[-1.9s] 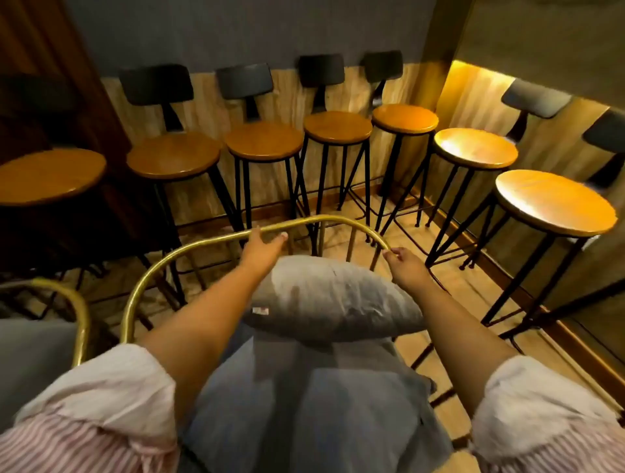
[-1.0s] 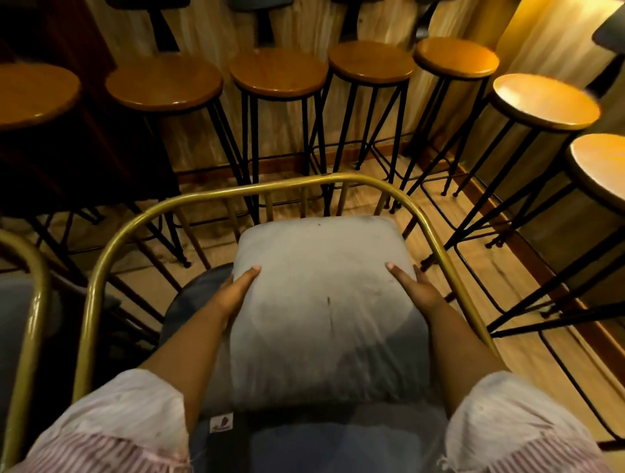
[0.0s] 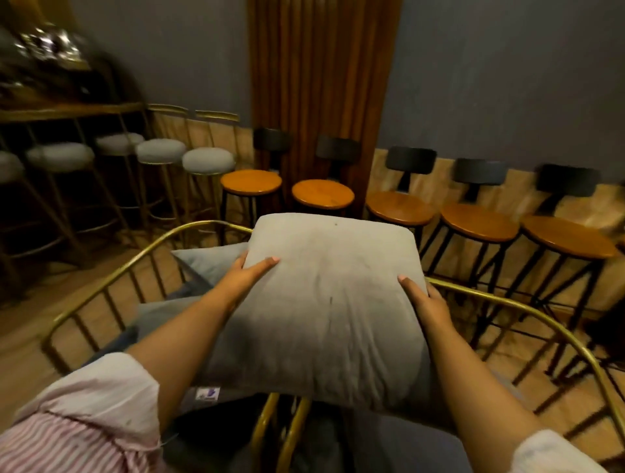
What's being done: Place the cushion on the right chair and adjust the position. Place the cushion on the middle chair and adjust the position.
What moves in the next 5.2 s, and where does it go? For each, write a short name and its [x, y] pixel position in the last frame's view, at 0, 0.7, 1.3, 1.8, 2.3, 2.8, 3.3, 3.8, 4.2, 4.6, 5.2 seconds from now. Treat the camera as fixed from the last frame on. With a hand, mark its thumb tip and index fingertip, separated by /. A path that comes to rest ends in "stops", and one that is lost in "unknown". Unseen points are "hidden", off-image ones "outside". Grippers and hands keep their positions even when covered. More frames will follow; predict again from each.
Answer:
gray velvet cushion: [327, 307] [236, 276] [232, 278] [225, 265] [207, 241] stops
blue-gray velvet cushion: [410, 444] [410, 444] [410, 444] [410, 444] [410, 444] [410, 444] [454, 458] [461, 465] outside outside [450, 376]
left hand: [276, 255]/[250, 247] [215, 238]/[196, 223] [197, 243]/[177, 230] [238, 244]/[232, 233] [361, 315]/[349, 301] [405, 391]/[369, 376] [393, 421]/[349, 407] [422, 393]/[381, 365] [415, 401]/[382, 374] [425, 413]/[395, 385] [409, 385]/[395, 368]
right hand: [400, 277]/[410, 274] [249, 252]/[278, 246] [234, 250]/[261, 239] [272, 253]/[281, 255] [414, 338]/[418, 334] [501, 416]/[514, 418] [503, 430]/[518, 430] [531, 458]/[547, 465] [527, 463]/[552, 472] [519, 469]/outside [444, 409]/[457, 387]

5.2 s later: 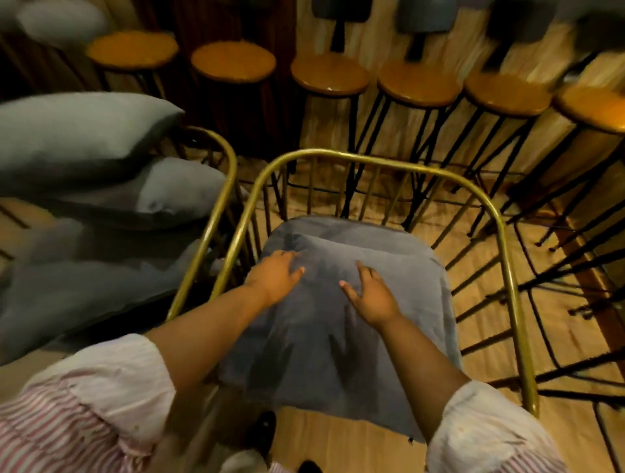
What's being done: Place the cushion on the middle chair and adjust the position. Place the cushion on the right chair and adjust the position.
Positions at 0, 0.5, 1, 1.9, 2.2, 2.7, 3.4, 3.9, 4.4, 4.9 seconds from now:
gray velvet cushion: [78, 137] [78, 137] [107, 155] [137, 200] [123, 173] [163, 162] [365, 229] [396, 162] [390, 180] [387, 194]
left hand: [303, 266]/[295, 252] [67, 147]/[64, 131] outside outside/[10, 145] outside outside [310, 165]/[261, 145] [360, 163]/[320, 117] [358, 183]/[326, 152] [352, 198]/[319, 171]
right hand: [342, 282]/[359, 260] [157, 170]/[188, 147] [65, 90]/[108, 90] [102, 114]/[165, 129] [78, 84]/[143, 100] [126, 69]/[202, 91] [452, 194]/[472, 190] [454, 163]/[502, 157] [428, 193]/[466, 180] [421, 209]/[452, 201]

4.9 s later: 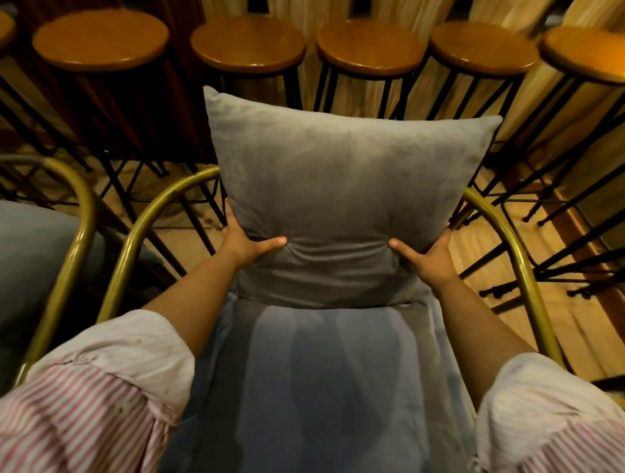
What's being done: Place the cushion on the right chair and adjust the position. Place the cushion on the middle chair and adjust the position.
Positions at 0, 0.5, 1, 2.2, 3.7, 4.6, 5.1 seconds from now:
gray velvet cushion: [342, 205] [319, 187] stops
gray velvet cushion: [34, 254] [34, 254] [34, 254] outside outside [195, 456] [328, 440]
left hand: [283, 237]/[226, 198] [211, 336]/[197, 297] outside outside outside outside outside/[254, 362]
right hand: [393, 240]/[436, 217] [341, 291]/[351, 281] outside outside/[4, 219] outside outside outside

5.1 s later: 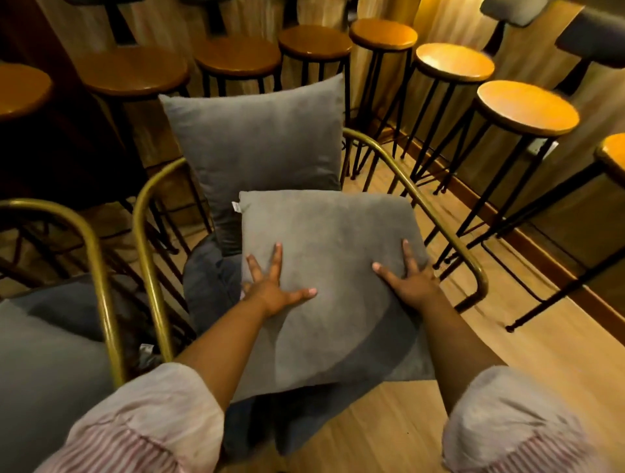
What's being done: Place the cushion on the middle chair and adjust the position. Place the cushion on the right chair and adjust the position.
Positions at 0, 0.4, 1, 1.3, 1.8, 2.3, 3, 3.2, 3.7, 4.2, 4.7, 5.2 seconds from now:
gray velvet cushion: [332, 288] [334, 284] [284, 300] [284, 300] [284, 300] [284, 300] [284, 300] [284, 300] [284, 300] [328, 291] [330, 289] [237, 250]
flat light gray cushion: [44, 375] [44, 375] [44, 375] [44, 375] [42, 444] [4, 448] [41, 456] [37, 453] [13, 448] stops
left hand: [315, 290]/[275, 242] [305, 286]/[272, 245] outside outside outside outside outside outside [61, 340]/[46, 313] [280, 256]/[248, 250] [279, 263]/[247, 260] [121, 235]/[103, 229]
right hand: [371, 265]/[406, 241] [375, 263]/[409, 243] [36, 339]/[68, 310] outside/[13, 347] outside/[64, 341] outside/[64, 386] [25, 455]/[108, 404] [26, 451]/[97, 417] [152, 312]/[167, 303] [381, 236]/[409, 234] [396, 253]/[427, 255] [314, 205]/[352, 198]

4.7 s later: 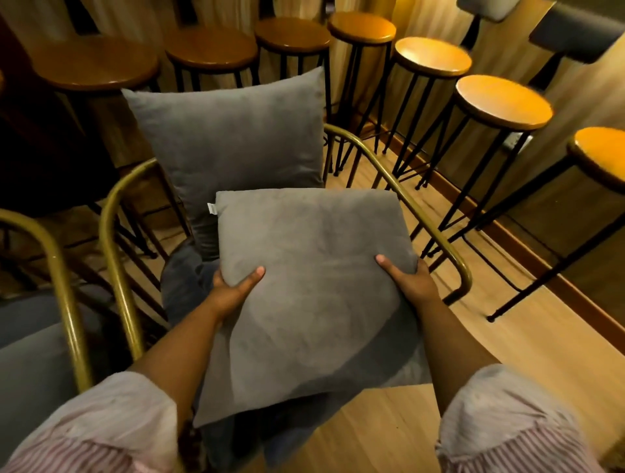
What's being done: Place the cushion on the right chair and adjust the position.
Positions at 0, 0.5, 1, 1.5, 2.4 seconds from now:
gray velvet cushion: [314, 293] [215, 259] outside outside outside
left hand: [260, 269]/[227, 267] [80, 251]/[61, 243] outside outside outside
right hand: [379, 255]/[410, 254] [293, 210]/[332, 200] outside outside outside

